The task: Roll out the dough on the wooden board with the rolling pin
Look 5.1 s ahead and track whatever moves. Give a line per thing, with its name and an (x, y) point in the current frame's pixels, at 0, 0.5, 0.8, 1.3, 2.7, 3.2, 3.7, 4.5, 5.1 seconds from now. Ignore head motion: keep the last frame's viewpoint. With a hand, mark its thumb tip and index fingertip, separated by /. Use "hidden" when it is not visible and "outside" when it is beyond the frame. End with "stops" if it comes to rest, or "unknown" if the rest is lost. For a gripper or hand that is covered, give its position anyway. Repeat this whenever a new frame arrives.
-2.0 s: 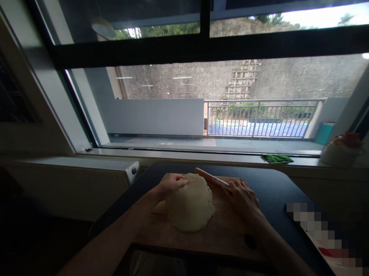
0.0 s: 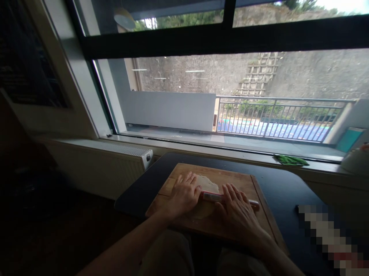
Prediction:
wooden rolling pin with red and white label: (218, 198) (216, 183) (218, 196) (216, 182) (216, 190) (215, 187) (214, 185) (214, 188) (215, 190)
right hand: (220, 201)/(223, 186) (218, 175)/(218, 175) (219, 198)/(220, 185) (217, 172)/(218, 174) (217, 189)/(218, 182) (217, 179)/(217, 179) (216, 176)/(217, 176) (214, 184)/(214, 181) (215, 188)/(214, 182)

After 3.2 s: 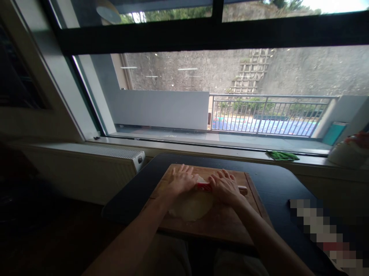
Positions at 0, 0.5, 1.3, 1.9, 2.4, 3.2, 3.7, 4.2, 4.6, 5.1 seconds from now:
wooden rolling pin with red and white label: (209, 187) (209, 186) (209, 189) (209, 191) (208, 181) (209, 184) (210, 191) (208, 180) (210, 191) (208, 179)
left hand: (197, 177)/(195, 171) (196, 174)/(194, 169) (196, 180)/(194, 175) (197, 185)/(195, 177) (196, 171)/(194, 170) (197, 173)/(195, 173) (196, 187)/(195, 179) (197, 168)/(194, 165) (197, 188)/(194, 178) (197, 168)/(194, 169)
right hand: (211, 179)/(211, 179) (210, 177)/(211, 176) (208, 184)/(208, 181) (209, 189)/(208, 182) (207, 170)/(208, 172) (207, 174)/(209, 176) (207, 191)/(207, 182) (206, 169)/(209, 172) (208, 191)/(206, 182) (206, 169)/(208, 173)

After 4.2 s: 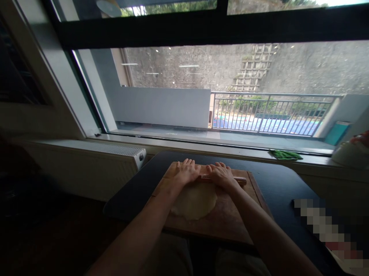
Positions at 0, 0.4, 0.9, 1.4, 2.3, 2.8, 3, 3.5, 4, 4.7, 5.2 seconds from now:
wooden rolling pin with red and white label: (210, 178) (212, 190) (210, 177) (213, 193) (231, 174) (230, 175) (232, 175) (208, 189) (207, 186) (205, 181) (204, 191)
flat round sheet of dough: (195, 199) (195, 199) (195, 199) (195, 199) (193, 196) (193, 194) (198, 189) (190, 199) stops
left hand: (199, 166)/(195, 163) (199, 186)/(196, 176) (199, 166)/(196, 167) (196, 195)/(196, 180) (195, 177)/(188, 176) (200, 176)/(196, 176) (195, 169)/(193, 172) (179, 164)/(181, 164) (194, 169)/(192, 169) (191, 162)/(187, 166) (190, 181)/(190, 177)
right hand: (209, 167)/(211, 171) (210, 190)/(208, 180) (208, 167)/(210, 171) (215, 199)/(214, 185) (233, 178)/(232, 173) (232, 178)/(233, 176) (232, 179)/(233, 176) (211, 197)/(215, 194) (210, 178)/(212, 179) (206, 168)/(209, 172) (205, 188)/(207, 181)

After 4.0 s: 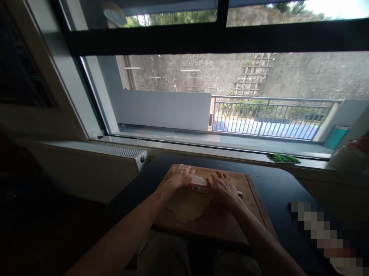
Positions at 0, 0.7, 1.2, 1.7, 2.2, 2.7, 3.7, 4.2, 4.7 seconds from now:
wooden rolling pin with red and white label: (206, 189) (204, 183) (204, 193) (205, 183) (204, 190) (204, 182) (204, 179) (203, 187) (203, 177)
left hand: (194, 171)/(192, 172) (191, 165)/(187, 168) (190, 183)/(190, 179) (191, 166)/(188, 165) (190, 179)/(188, 180) (190, 168)/(187, 166) (190, 166)/(187, 165) (190, 176)/(188, 176) (188, 165)/(186, 163)
right hand: (209, 181)/(211, 181) (206, 170)/(209, 174) (204, 190)/(206, 183) (205, 168)/(207, 172) (204, 184)/(205, 182) (204, 170)/(207, 171) (203, 169)/(206, 167) (203, 178)/(205, 180) (202, 167)/(206, 164)

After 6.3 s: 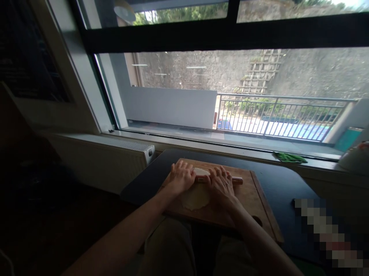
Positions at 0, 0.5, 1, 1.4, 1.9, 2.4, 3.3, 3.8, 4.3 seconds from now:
wooden rolling pin with red and white label: (207, 179) (208, 169) (217, 170) (221, 168) (221, 170) (212, 188) (215, 193) (207, 198) (212, 197)
left hand: (194, 171)/(193, 169) (193, 155)/(192, 155) (198, 172)/(195, 170) (201, 175)/(198, 170) (181, 173)/(179, 175) (202, 165)/(201, 163) (213, 163)/(208, 160) (195, 170)/(191, 164) (210, 165)/(207, 161)
right hand: (207, 176)/(210, 170) (203, 161)/(205, 162) (219, 175)/(216, 168) (221, 173)/(218, 162) (222, 176)/(220, 170) (221, 198)/(216, 187) (231, 214)/(222, 198) (223, 220)/(214, 201) (228, 218)/(219, 200)

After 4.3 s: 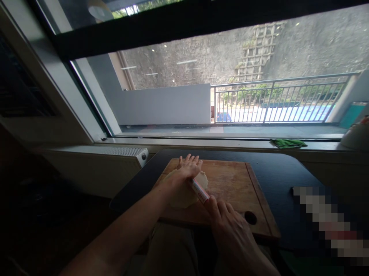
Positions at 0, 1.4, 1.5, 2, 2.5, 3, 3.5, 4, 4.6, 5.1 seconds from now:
wooden rolling pin with red and white label: (204, 196) (197, 199) (200, 198) (198, 201) (201, 206) (211, 198) (206, 203) (209, 199) (212, 193) (204, 201)
left hand: (201, 162)/(199, 157) (191, 168)/(186, 161) (197, 165)/(192, 159) (192, 159)/(189, 153) (188, 162)/(187, 158) (202, 151)/(200, 152) (191, 168)/(189, 161) (195, 160)/(194, 157) (202, 156)/(200, 153) (189, 173)/(192, 166)
right hand: (218, 218)/(209, 199) (212, 222)/(202, 202) (216, 219)/(206, 202) (227, 228)/(209, 205) (237, 236)/(223, 213) (233, 217)/(225, 202) (226, 219)/(219, 208) (227, 215)/(220, 202) (230, 209)/(225, 199) (224, 216)/(215, 203)

